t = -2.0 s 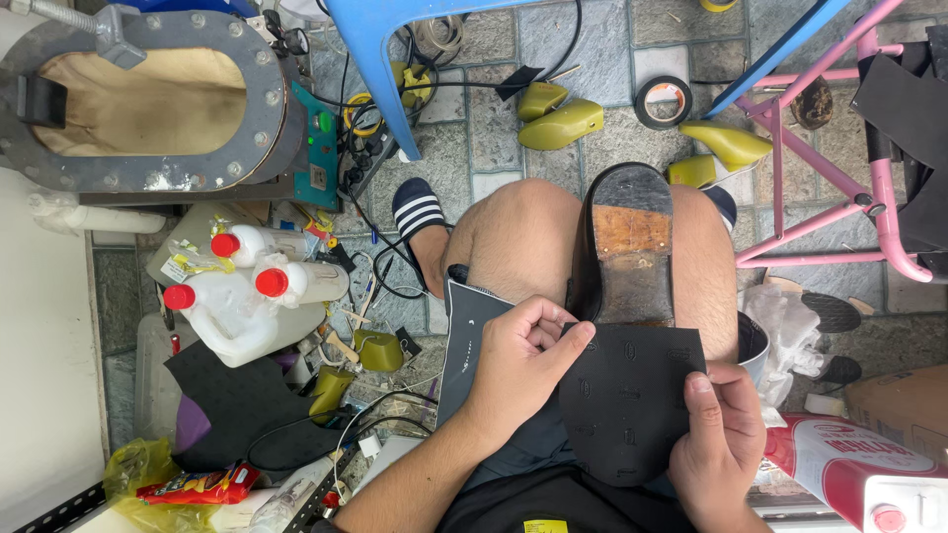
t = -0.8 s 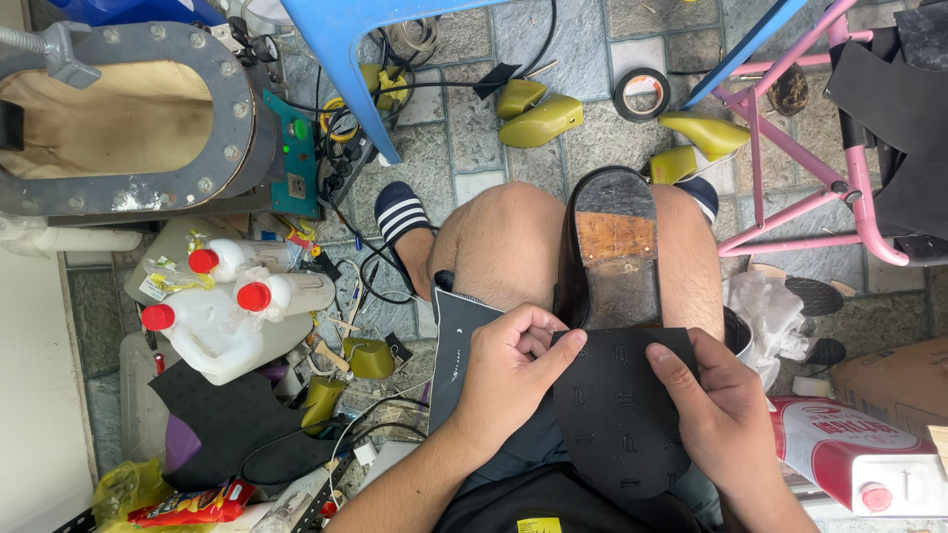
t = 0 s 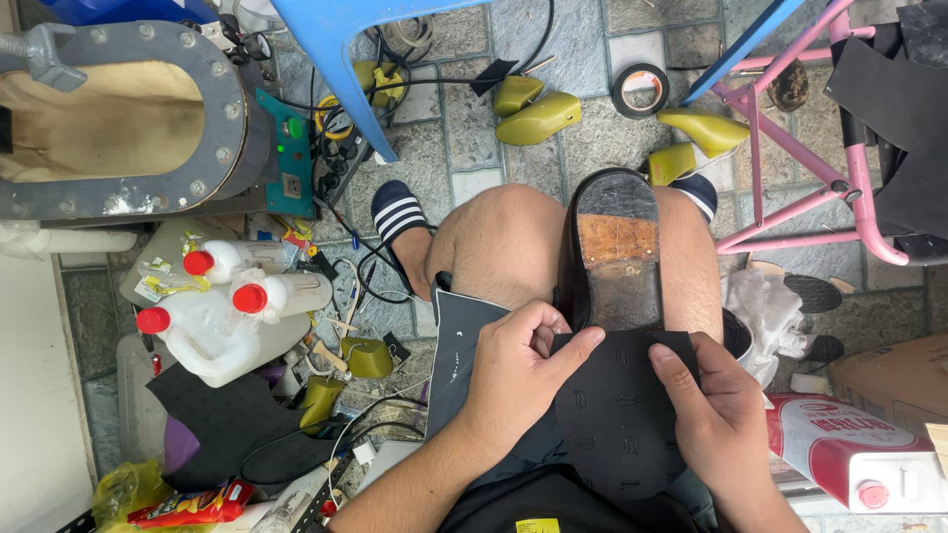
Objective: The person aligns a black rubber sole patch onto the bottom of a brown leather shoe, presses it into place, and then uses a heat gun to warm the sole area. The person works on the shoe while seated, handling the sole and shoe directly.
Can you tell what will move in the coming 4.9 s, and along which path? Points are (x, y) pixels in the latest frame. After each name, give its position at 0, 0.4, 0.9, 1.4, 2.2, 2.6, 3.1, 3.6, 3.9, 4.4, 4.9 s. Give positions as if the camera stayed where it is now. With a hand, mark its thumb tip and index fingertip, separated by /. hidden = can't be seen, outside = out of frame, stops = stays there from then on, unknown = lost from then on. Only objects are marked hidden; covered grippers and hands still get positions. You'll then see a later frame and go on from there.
left hand: (598, 337)/(563, 340) (605, 333)/(561, 340) (607, 341)/(578, 272) (625, 354)/(607, 287) (610, 342)/(582, 318) (634, 353)/(609, 283) (639, 355)/(631, 274) (635, 347)/(629, 267) (629, 345)/(620, 271) (623, 341)/(621, 275) (604, 343)/(613, 287)
right hand: (660, 354)/(651, 356) (662, 356)/(651, 358) (658, 357)/(648, 360) (661, 357)/(648, 364) (665, 354)/(651, 354) (662, 356)/(647, 359) (659, 348)/(648, 366) (657, 333)/(642, 340) (656, 325)/(645, 342) (669, 332)/(653, 348) (663, 331)/(667, 369)

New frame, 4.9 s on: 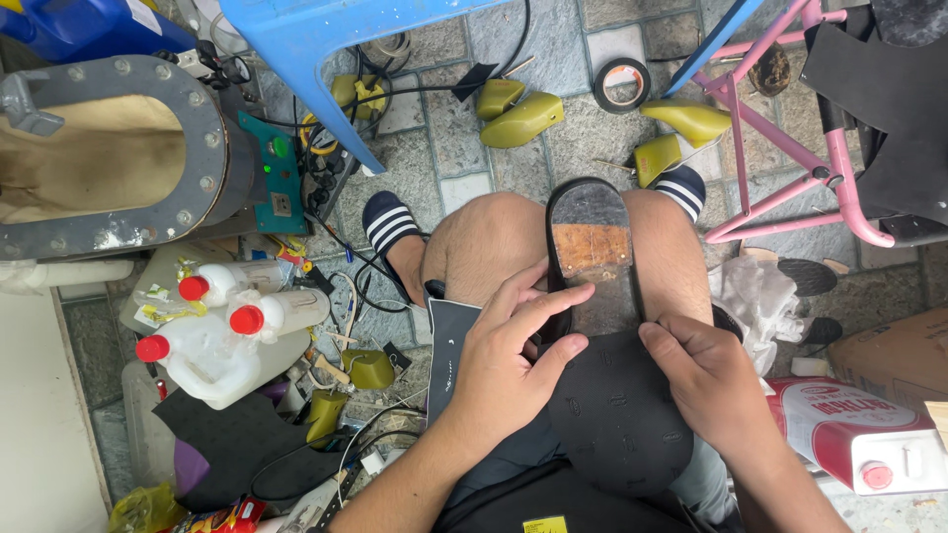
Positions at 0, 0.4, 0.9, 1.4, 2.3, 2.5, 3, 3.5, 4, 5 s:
black rubber sole patch: (618, 412) (622, 398) (617, 397) (627, 390) (547, 349) (545, 351) (543, 353) (499, 399) (500, 400) (484, 427)
dark leather shoe with brown sole: (601, 306) (611, 293) (595, 298) (603, 290) (584, 261) (583, 263) (576, 280) (540, 311) (540, 316) (498, 422)
left hand: (586, 346)/(590, 291) (558, 352)/(541, 335) (559, 356)/(538, 353) (570, 348)/(553, 347) (540, 423)/(498, 322) (531, 411)/(467, 354) (511, 382)/(483, 378) (486, 404)/(456, 405) (473, 395)/(450, 400) (490, 394)/(468, 372)
right hand: (648, 329)/(654, 366) (665, 315)/(673, 350) (647, 319)/(661, 340) (661, 305)/(669, 333) (618, 319)/(588, 307) (621, 321)/(596, 327) (615, 346)/(612, 371) (517, 389)/(491, 344) (497, 372)/(501, 351) (505, 387)/(503, 356)

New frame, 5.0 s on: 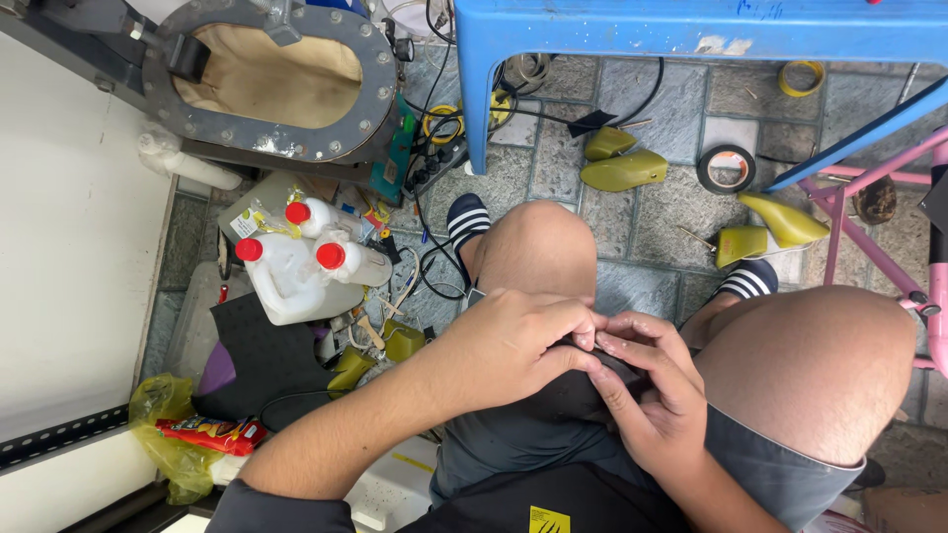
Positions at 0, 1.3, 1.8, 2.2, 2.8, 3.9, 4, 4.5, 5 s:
black rubber sole patch: (570, 394) (569, 392) (564, 398) (569, 398) (582, 378) (640, 363) (642, 365) (647, 364) (619, 361)
dark leather shoe with brown sole: (585, 394) (591, 385) (583, 388) (586, 391) (607, 398) (635, 384) (639, 385) (654, 384) (641, 372)
left hand: (596, 362)/(581, 337) (576, 379)/(578, 347) (574, 375)/(560, 358) (581, 370)/(557, 359) (597, 336)/(593, 315) (680, 365)/(684, 327) (682, 366)/(680, 328) (682, 357)/(676, 319) (648, 351)/(647, 324)
right hand: (591, 371)/(603, 342) (586, 380)/(602, 371) (584, 384)/(601, 380) (583, 387)/(604, 384) (604, 356)/(621, 347) (699, 341)/(664, 291) (703, 346)/(665, 296) (676, 379)/(705, 349) (644, 361)/(665, 350)

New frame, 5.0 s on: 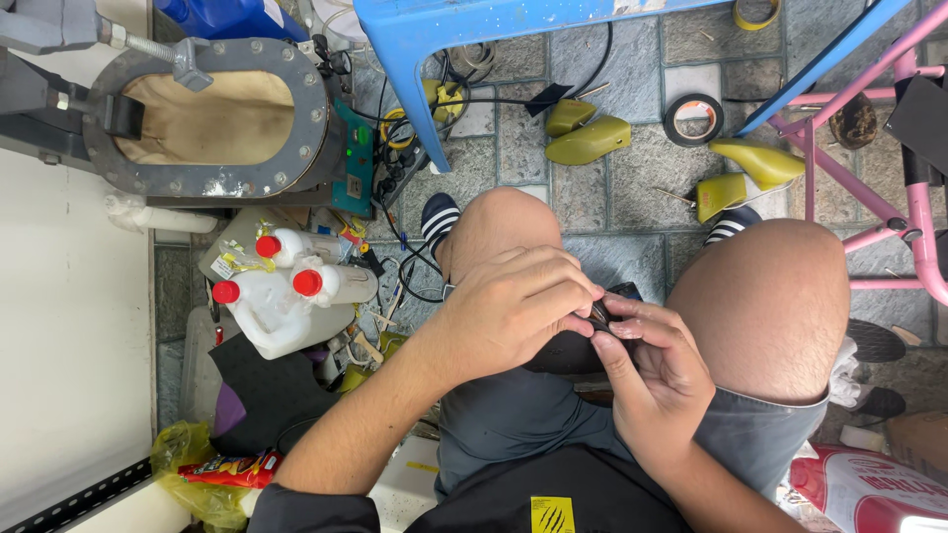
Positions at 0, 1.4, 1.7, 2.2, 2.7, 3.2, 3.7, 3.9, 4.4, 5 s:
black rubber sole patch: (570, 348) (602, 367) (615, 317) (618, 313) (619, 311) (606, 278) (609, 297) (616, 310) (605, 314) (614, 324)
dark leather shoe with brown sole: (592, 355) (614, 375) (610, 344) (610, 339) (609, 338) (603, 313) (607, 318) (606, 322) (599, 325) (600, 333)
left hand: (590, 336)/(584, 308) (618, 373)/(627, 351) (622, 315)/(658, 252) (624, 302)/(641, 249) (630, 299)/(637, 251) (620, 249)/(596, 208) (590, 272)/(582, 263) (586, 291)/(586, 284) (593, 305)/(573, 309) (616, 333)/(615, 312)
right hand: (602, 342)/(618, 328) (687, 328)/(639, 258) (678, 310)/(633, 254) (691, 285)/(630, 246) (695, 282)/(638, 247) (661, 224)/(635, 202) (606, 314)/(631, 225) (652, 254)/(602, 232) (615, 259)/(580, 243) (603, 275)/(573, 256)

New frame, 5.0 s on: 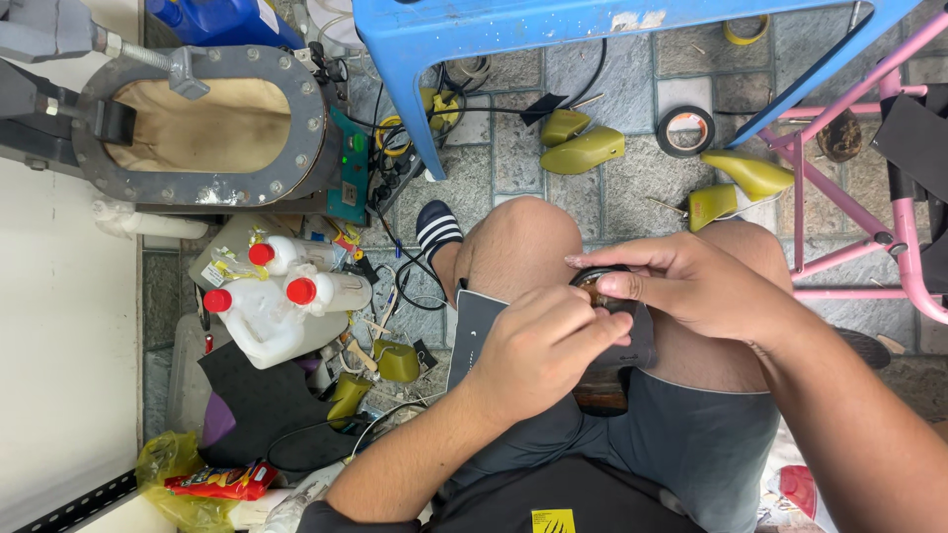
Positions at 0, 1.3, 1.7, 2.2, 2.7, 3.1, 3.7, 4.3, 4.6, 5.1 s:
black rubber sole patch: (622, 338) (630, 325) (617, 338) (599, 380) (476, 269) (470, 352) (499, 407) (527, 395) (441, 348) (460, 324)
dark leather shoe with brown sole: (604, 343) (609, 320) (598, 313) (631, 301) (616, 321) (609, 331) (608, 333) (622, 329) (625, 324) (627, 315)
left hand: (623, 345)/(623, 325) (650, 341)/(633, 324) (641, 362)/(631, 342) (558, 352)/(549, 338) (410, 189)/(422, 194) (479, 256)/(491, 269) (613, 335)/(641, 307) (563, 315)/(548, 300) (449, 213)/(486, 269) (470, 200)/(508, 249)
right hand: (607, 286)/(576, 268) (614, 265)/(593, 233) (596, 262)/(581, 237) (666, 239)/(657, 201) (670, 279)/(673, 247) (675, 306)/(659, 272) (659, 316)/(649, 278) (686, 313)/(686, 286) (666, 301)/(679, 281) (569, 350)/(585, 322)

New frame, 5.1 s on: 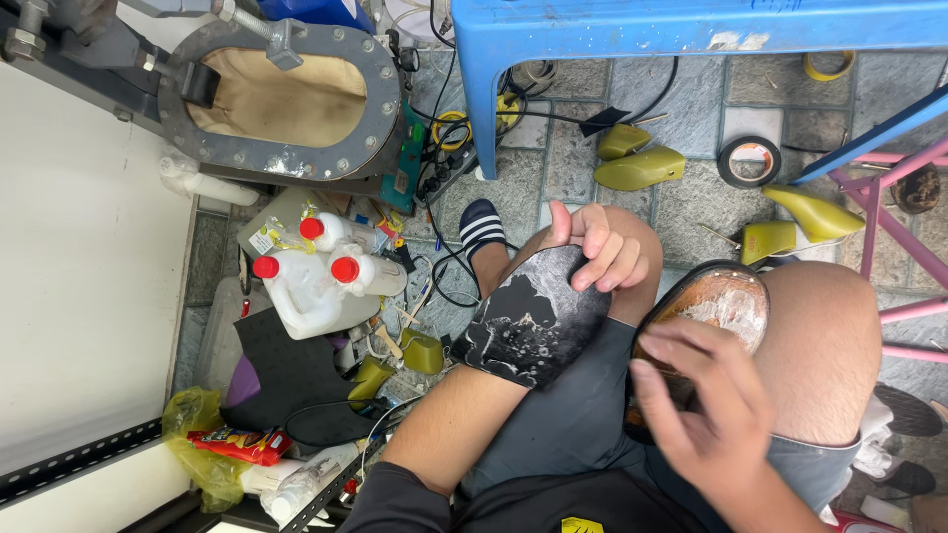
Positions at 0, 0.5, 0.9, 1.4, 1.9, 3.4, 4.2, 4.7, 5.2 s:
black rubber sole patch: (533, 318) (595, 317) (615, 318) (596, 332) outside outside stops
dark leather shoe with brown sole: (701, 333) (701, 333) (701, 333) (701, 333) (701, 333) (728, 332) (694, 347) (700, 338) (705, 339)
left hand: (551, 199)/(585, 253) (531, 264)/(546, 229) (585, 294)/(584, 271) (569, 269)/(565, 264) (679, 320)/(690, 289) (725, 307)/(735, 280) (696, 297)/(702, 281) (710, 289)/(708, 264) (720, 273)/(698, 265)
right hand: (636, 362)/(662, 336) (659, 337)/(666, 282) (675, 345)/(682, 288) (645, 354)/(663, 282) outside (775, 316)/(791, 263) (712, 360)/(742, 281) (737, 337)/(768, 263) (718, 348)/(794, 267)

